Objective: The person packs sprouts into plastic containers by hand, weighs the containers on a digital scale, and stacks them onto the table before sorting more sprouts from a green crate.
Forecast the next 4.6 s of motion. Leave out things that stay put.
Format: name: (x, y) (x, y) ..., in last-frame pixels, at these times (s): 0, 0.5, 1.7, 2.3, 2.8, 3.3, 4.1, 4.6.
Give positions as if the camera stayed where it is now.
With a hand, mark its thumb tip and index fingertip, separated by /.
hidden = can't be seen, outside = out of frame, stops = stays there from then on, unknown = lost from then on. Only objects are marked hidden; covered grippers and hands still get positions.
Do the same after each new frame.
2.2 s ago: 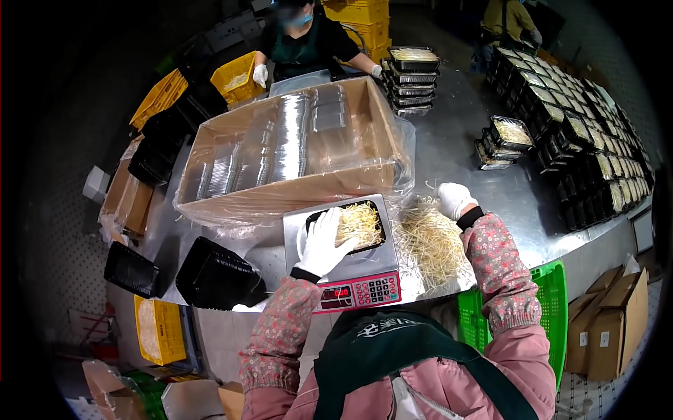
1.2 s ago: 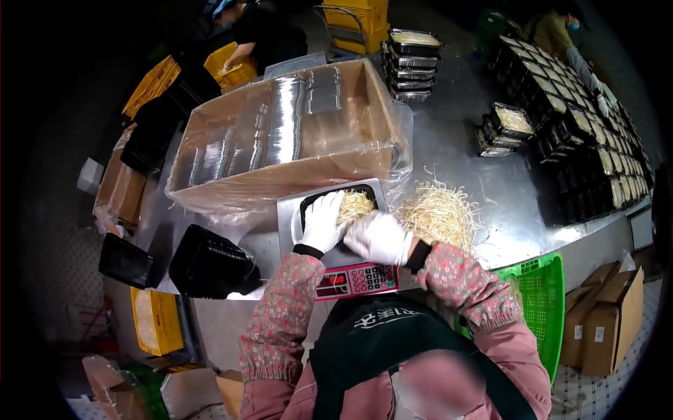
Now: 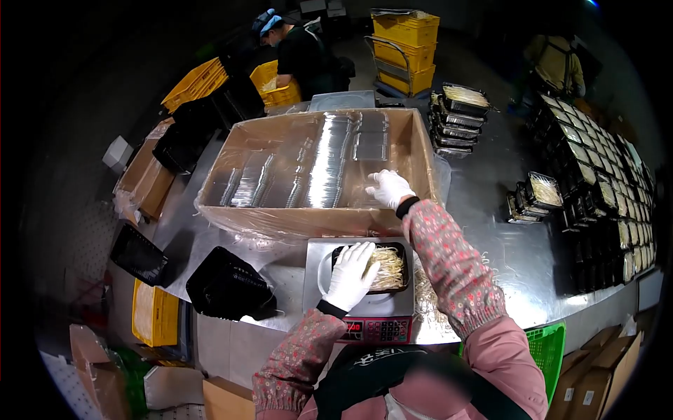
black plastic tray of sprouts: (370, 268) (370, 273) (369, 269) (371, 269) (370, 265) (433, 286) (551, 182) (551, 183)
clear plastic lid: (370, 183) (380, 192) (369, 265) (371, 267) (370, 263) (433, 285) (552, 180) (554, 180)
left hand: (375, 266)/(370, 247) (266, 254)/(301, 246) (336, 253)/(337, 247) (340, 289)/(338, 286) (359, 284)/(374, 291) (355, 270)/(348, 256) (434, 285)/(438, 274) (255, 279)/(229, 269)
right hand: (369, 192)/(372, 184) (373, 188)/(372, 184) (394, 244)/(394, 245) (405, 278)/(409, 278) (345, 264)/(349, 237) (449, 271)/(450, 264) (559, 188)/(559, 192) (533, 262)/(531, 259)

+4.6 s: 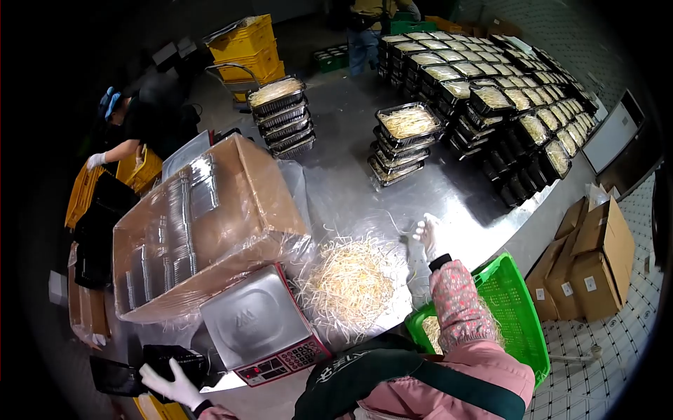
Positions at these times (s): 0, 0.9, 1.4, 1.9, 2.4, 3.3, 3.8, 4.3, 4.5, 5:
black plastic tray: hidden (165, 369) (161, 365) (189, 375) (381, 266) stops
left hand: (166, 364)/(146, 365) (159, 373)/(158, 377) (155, 369)/(156, 371) (129, 348)/(120, 346) (371, 289)/(382, 278) (459, 319)/(449, 311) (483, 331)/(480, 331) (476, 342)/(475, 342) (473, 336)/(471, 333) (475, 345)/(476, 337)
right hand: (427, 215)/(425, 213) (282, 321)/(279, 315) (267, 381)/(250, 371) (272, 384)/(260, 374) (427, 388)/(428, 378) (462, 328)/(471, 328) (501, 339)/(503, 331) (495, 359)/(495, 356) (499, 362)/(499, 360) (488, 352)/(496, 350)

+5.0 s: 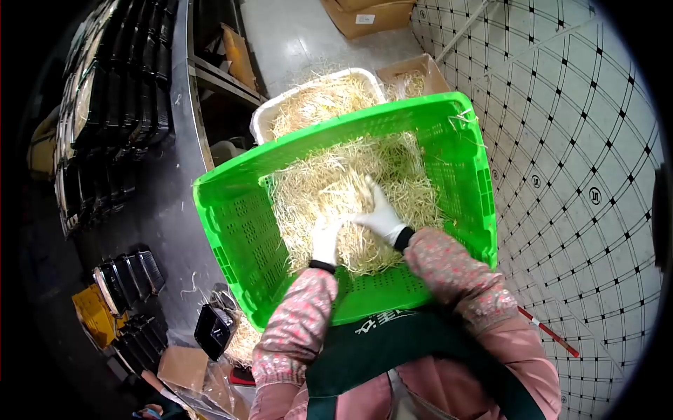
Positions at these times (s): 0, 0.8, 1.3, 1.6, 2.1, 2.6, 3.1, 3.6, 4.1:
bunch of pale sprouts: hidden hidden hidden hidden hidden hidden hidden (347, 213) (342, 242)
left hand: (339, 220)/(331, 208) (339, 246)/(309, 223) (359, 262)/(340, 218) (356, 234)/(338, 208) (341, 262)/(341, 232) (352, 222)/(333, 178) (326, 233)/(320, 226) (325, 233)/(307, 218) (318, 237)/(316, 226)
right hand: (350, 216)/(368, 179) (371, 171)/(379, 133) (381, 253)/(370, 200) (379, 229)/(362, 190) (356, 184)/(357, 165) (383, 202)/(367, 171) (400, 159)/(403, 155) (369, 196)/(367, 166) (368, 264)/(348, 212)

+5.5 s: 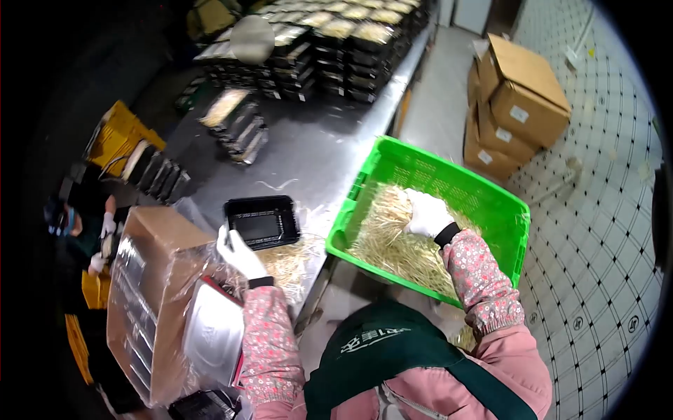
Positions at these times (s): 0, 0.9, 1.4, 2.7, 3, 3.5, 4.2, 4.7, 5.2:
black plastic tray: (262, 222) (205, 333) (208, 329) (200, 341) (201, 334) (201, 333) (200, 334) (200, 332) (193, 339)
bunch of pale sprouts: (395, 208) (200, 328) (208, 327) (201, 344) (201, 333) (201, 330) (198, 335) (203, 327) (194, 337)
left hand: (233, 231)/(224, 228) (197, 342)/(174, 338) (202, 340)/(187, 330) (187, 346)/(172, 340) (187, 366)/(172, 362) (207, 334)/(187, 326) (189, 356)/(179, 348) (209, 327)/(192, 315) (214, 338)/(182, 330)
right hand: (405, 227)/(408, 194) (209, 341)/(189, 333) (216, 315)/(211, 306) (192, 349)/(181, 342) (203, 304)/(202, 300) (207, 309)/(209, 308) (226, 278)/(206, 255) (204, 301)/(205, 298) (189, 340)/(180, 327)

